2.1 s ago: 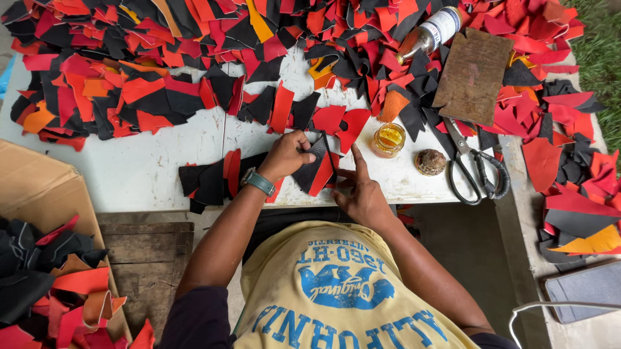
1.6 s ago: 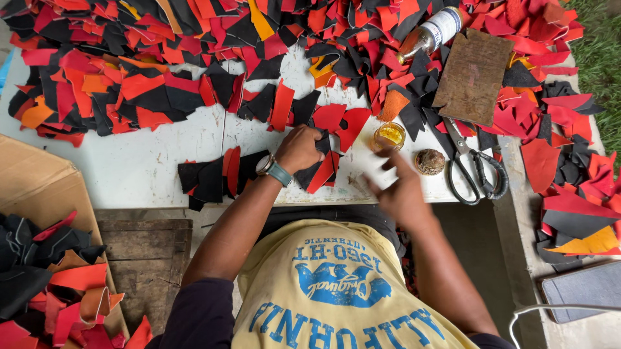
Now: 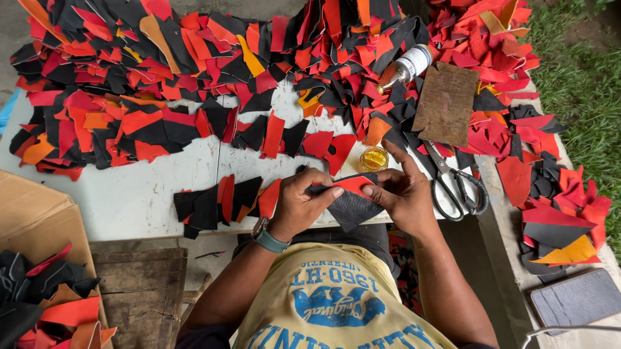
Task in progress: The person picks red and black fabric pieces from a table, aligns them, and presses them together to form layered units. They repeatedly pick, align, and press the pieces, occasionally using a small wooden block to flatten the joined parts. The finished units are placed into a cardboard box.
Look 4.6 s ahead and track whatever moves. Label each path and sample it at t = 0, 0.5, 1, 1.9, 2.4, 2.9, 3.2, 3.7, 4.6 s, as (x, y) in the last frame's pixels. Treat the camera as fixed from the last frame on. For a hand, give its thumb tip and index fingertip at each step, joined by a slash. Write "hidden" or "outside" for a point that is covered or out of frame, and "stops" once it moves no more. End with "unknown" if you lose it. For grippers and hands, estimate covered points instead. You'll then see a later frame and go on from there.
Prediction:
large black and red fabric stack: (349, 197) (353, 190) (345, 182) (330, 188) (330, 188) (330, 189) (348, 196) (344, 194) (331, 192)
left hand: (339, 190)/(329, 185) (342, 192)/(336, 177) (336, 186)/(328, 180) (329, 190)/(315, 191) (331, 188)/(314, 189) (330, 193)/(316, 195) (339, 193)/(329, 183) (332, 193)/(320, 189) (332, 192)/(320, 194)
right hand: (364, 189)/(385, 143) (370, 195)/(388, 154) (362, 182)/(380, 144) (345, 230)/(343, 185) (329, 251)/(318, 215) (350, 210)/(351, 181) (357, 197)/(381, 152) (359, 202)/(376, 157) (338, 231)/(342, 188)

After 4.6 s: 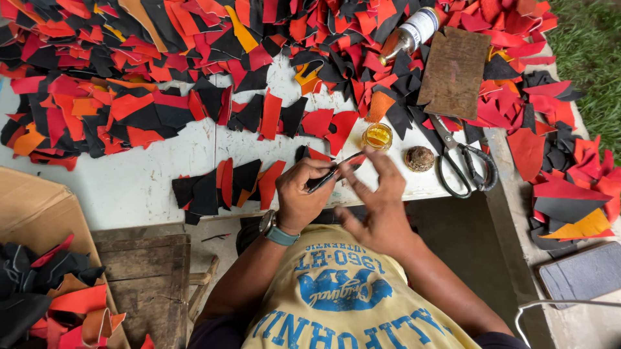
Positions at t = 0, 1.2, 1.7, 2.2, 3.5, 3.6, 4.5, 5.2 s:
large black and red fabric stack: (333, 173) (335, 199) (331, 207) (328, 214) (335, 172) (337, 177) (339, 179) (342, 174)
left hand: (335, 173)/(321, 174) (340, 175)/(346, 163) (339, 184)/(345, 174) (339, 188)/(345, 181) (329, 175)/(316, 174) (333, 179)/(318, 177) (335, 180)/(320, 181) (341, 176)/(325, 174)
right hand: (341, 211)/(345, 168) (385, 227)/(370, 175) (382, 202)/(370, 159) (367, 194)/(362, 155) (374, 181)/(383, 152) (372, 180)/(392, 143) (364, 190)/(377, 149) (346, 222)/(343, 186)

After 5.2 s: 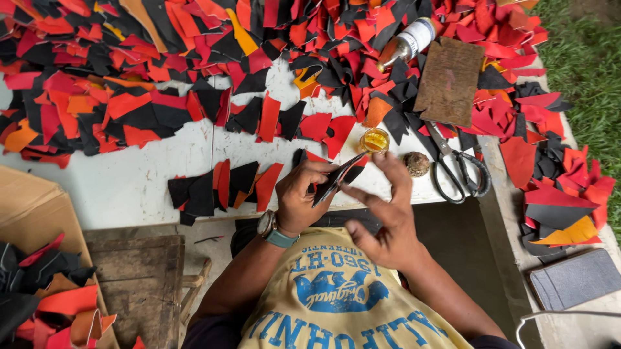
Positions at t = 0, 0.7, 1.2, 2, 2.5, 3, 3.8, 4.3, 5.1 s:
left hand: (337, 180)/(322, 178) (335, 180)/(322, 175) (328, 180)/(314, 177) (331, 176)/(316, 167) (332, 179)/(321, 170) (332, 177)/(319, 168) (328, 176)/(319, 166) (329, 178)/(320, 167) (324, 178)/(313, 169)
right hand: (342, 226)/(340, 189) (339, 219)/(339, 195) (337, 257)/(329, 224) (346, 193)/(384, 133) (348, 171)/(396, 111) (338, 166)/(393, 103) (344, 168)/(392, 105) (357, 143)/(407, 92) (394, 166)/(435, 127)

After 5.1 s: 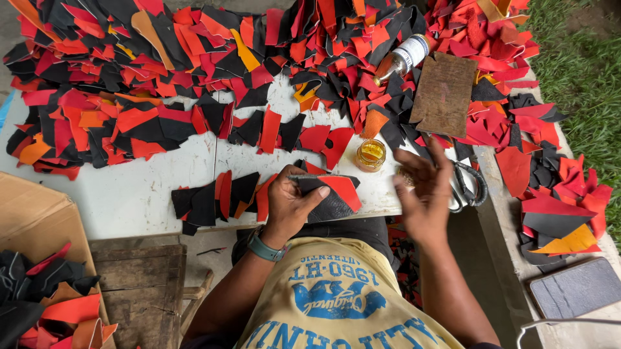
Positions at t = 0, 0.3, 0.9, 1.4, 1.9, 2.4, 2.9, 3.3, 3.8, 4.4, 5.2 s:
large black and red fabric stack: (332, 195) (333, 194) (347, 209) (256, 158) (159, 206) (182, 202) (168, 203) stops
small black and red fabric stack: (310, 168) (310, 168) (310, 168) (310, 168) (310, 168) (310, 168) (314, 184) (316, 182) (315, 185) (361, 194) (348, 196)
left hand: (323, 188)/(313, 180) (332, 189)/(325, 179) (346, 200)/(335, 189) (257, 156)/(247, 149) (173, 198)/(174, 179) (194, 182)/(183, 165) (321, 188)/(303, 174) (318, 183)/(313, 167) (315, 182)/(310, 175) (363, 192)/(354, 181) (346, 197)/(339, 187)
right hand: (392, 176)/(431, 138) (336, 188)/(383, 136) (366, 154)/(420, 112) (405, 177)/(424, 142) (403, 176)/(424, 147) (398, 180)/(410, 149) (379, 181)/(379, 157) (375, 183)/(378, 158) (395, 183)/(393, 163) (390, 194)/(400, 156) (375, 196)/(382, 164)

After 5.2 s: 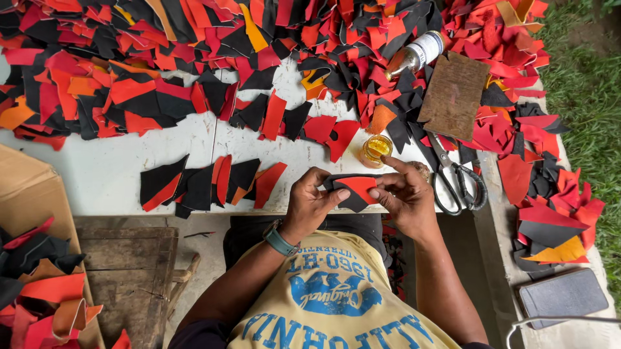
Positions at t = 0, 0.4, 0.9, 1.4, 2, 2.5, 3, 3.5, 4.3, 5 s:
small black and red fabric stack: (353, 191) (349, 189) (340, 183) (337, 183) (335, 183) (334, 170) (330, 172) (328, 172) (311, 172) (334, 176)
left hand: (345, 191)/(339, 180) (339, 184)/(333, 179) (334, 180)/(326, 169) (334, 181)/(325, 169) (328, 181)/(319, 171) (325, 176)/(318, 174) (321, 178)/(320, 172) (318, 180)/(319, 173) (309, 180)/(301, 177) (324, 184)/(314, 182)
right hand: (374, 192)/(384, 160) (364, 189)/(372, 160) (356, 185)/(374, 153) (354, 186)/(371, 152) (348, 186)/(359, 154) (349, 202)/(363, 162) (332, 223)/(331, 187) (333, 221)/(332, 185) (374, 179)/(378, 156) (352, 222)/(356, 172)

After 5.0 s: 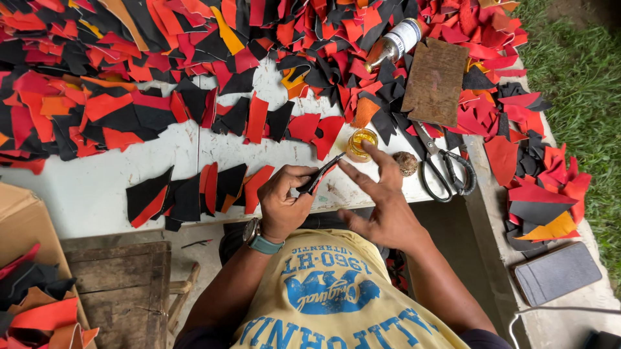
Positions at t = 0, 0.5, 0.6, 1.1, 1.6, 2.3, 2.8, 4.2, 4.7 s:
left hand: (314, 182)/(303, 182) (314, 182)/(302, 181) (315, 181)/(304, 181) (309, 184)/(302, 182) (305, 189)/(298, 191) (301, 185)/(298, 180) stops
right hand: (346, 217)/(344, 168) (332, 226)/(322, 190) (333, 224)/(324, 190) (326, 244)/(313, 211) (348, 199)/(342, 162) (372, 158)/(368, 143) (351, 209)/(335, 173) (339, 202)/(328, 169) (351, 190)/(346, 151)

